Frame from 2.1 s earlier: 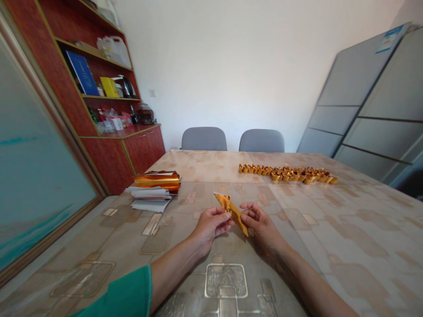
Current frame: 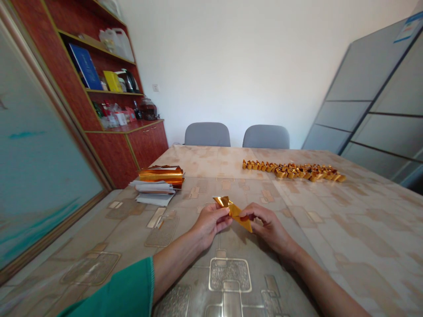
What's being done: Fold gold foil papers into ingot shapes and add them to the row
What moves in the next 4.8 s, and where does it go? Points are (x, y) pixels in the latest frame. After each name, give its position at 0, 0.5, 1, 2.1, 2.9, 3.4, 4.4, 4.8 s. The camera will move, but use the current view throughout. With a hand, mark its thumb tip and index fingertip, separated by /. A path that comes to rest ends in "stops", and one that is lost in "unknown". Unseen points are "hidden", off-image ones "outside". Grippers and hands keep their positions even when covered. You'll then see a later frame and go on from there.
left hand: (233, 209)/(228, 207) (234, 211)/(231, 209) (232, 211)/(229, 209) (232, 206)/(226, 206) (232, 210)/(228, 206) (231, 212)/(228, 207) (239, 216)/(232, 212) (239, 215)/(233, 211)
right hand: (243, 221)/(239, 219) (247, 223)/(242, 223) (247, 223)/(244, 222) (247, 224)/(244, 195) (246, 213)/(248, 214) (247, 218)/(243, 216) (250, 227)/(246, 226) (245, 214)/(249, 222)

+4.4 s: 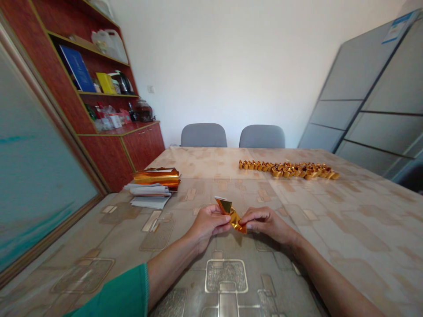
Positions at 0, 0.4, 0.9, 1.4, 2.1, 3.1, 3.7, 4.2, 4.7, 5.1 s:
right hand: (246, 227)/(242, 226) (241, 214)/(245, 222) (236, 210)/(246, 219) (237, 214)/(242, 223) (236, 218)/(241, 226) (234, 215)/(240, 219) (238, 213)/(242, 215) (234, 219)/(241, 219) (235, 221)/(242, 220) (236, 217)/(242, 221)

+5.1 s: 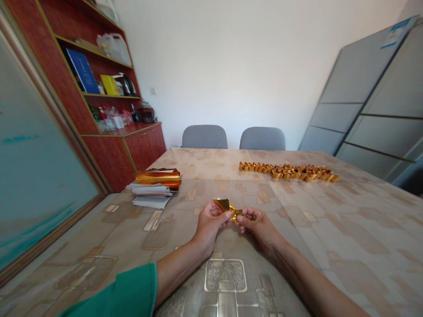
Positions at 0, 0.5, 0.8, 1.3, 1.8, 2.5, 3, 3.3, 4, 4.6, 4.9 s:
gold foil paper: (230, 210) (232, 209) (235, 210) (226, 208) (230, 214) (233, 218) (231, 211) (232, 216) (234, 211) stops
left hand: (234, 212)/(226, 208) (233, 211)/(228, 214) (232, 217)/(239, 214) (225, 199)/(223, 206) (228, 207)/(225, 211) (229, 203)/(227, 210) (231, 204)/(226, 209) (232, 206)/(225, 211) (236, 210)/(233, 214) stops
right hand: (236, 218)/(241, 221) (237, 217)/(243, 212) (240, 215)/(246, 207) (242, 210)/(244, 204) (237, 221)/(234, 221) (240, 224)/(236, 225) (238, 219)/(236, 222) (236, 230)/(234, 226) (236, 211)/(241, 220) (234, 216)/(236, 222) (238, 211)/(241, 221)

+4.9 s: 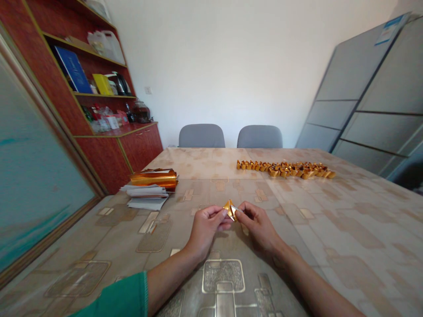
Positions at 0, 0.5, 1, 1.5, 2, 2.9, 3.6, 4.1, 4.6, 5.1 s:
right hand: (235, 210)/(238, 220) (234, 212)/(240, 223) (233, 214)/(240, 226) (230, 218)/(237, 221) (230, 217)/(238, 217) (233, 215)/(237, 219) (233, 217)/(237, 223) (231, 218)/(235, 222) (238, 210)/(243, 215) (236, 212)/(241, 218)

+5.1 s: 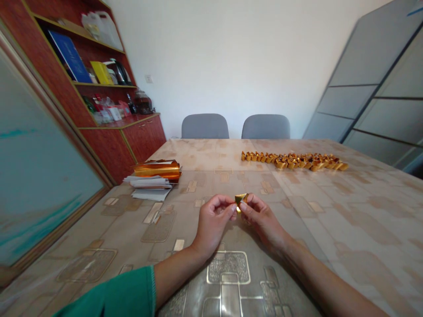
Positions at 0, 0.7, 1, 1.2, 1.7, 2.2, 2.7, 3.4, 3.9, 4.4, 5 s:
gold foil paper: (241, 202) (243, 203) (244, 205) (244, 206) (241, 210) (241, 214) (243, 221) (239, 220) (238, 219) (239, 217) (239, 210)
left hand: (237, 205)/(233, 205) (236, 208)/(236, 210) (236, 207)/(237, 210) (237, 207)/(236, 209) (238, 207)/(233, 209) (237, 211)/(236, 211) (239, 217)/(234, 216) (235, 216)/(237, 207) (243, 216)/(237, 209) (239, 207)/(238, 206) (232, 203)/(236, 203)
right hand: (241, 205)/(246, 211) (240, 209)/(243, 210) (237, 210)/(244, 211) (236, 210)/(243, 212) (247, 202)/(239, 210) (247, 208)/(243, 217) (252, 211)/(248, 224) (243, 213)/(240, 217) (243, 212)/(244, 219) (245, 211)/(251, 220) (248, 210)/(244, 212)

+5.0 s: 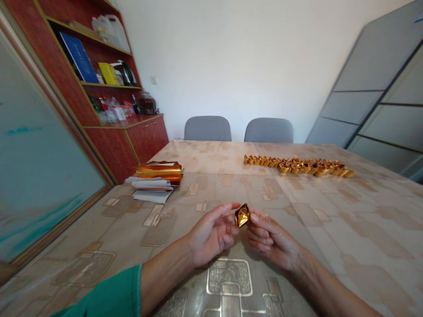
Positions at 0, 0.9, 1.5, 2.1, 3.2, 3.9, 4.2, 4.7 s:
gold foil paper: (243, 216) (244, 216) (241, 226) (240, 221) stops
left hand: (235, 208)/(239, 208) (235, 215)/(238, 202) (238, 220)/(240, 211) (238, 214)/(240, 217) (235, 216)/(242, 215) (240, 222)/(239, 221) (239, 222)/(238, 221) (239, 222)/(244, 216)
right hand: (252, 216)/(247, 218) (252, 219)/(246, 224) (247, 221)/(246, 225) (247, 216)/(246, 214) (247, 219)/(248, 221) (241, 225)/(247, 230) (243, 225)/(248, 226) (244, 223)/(249, 218)

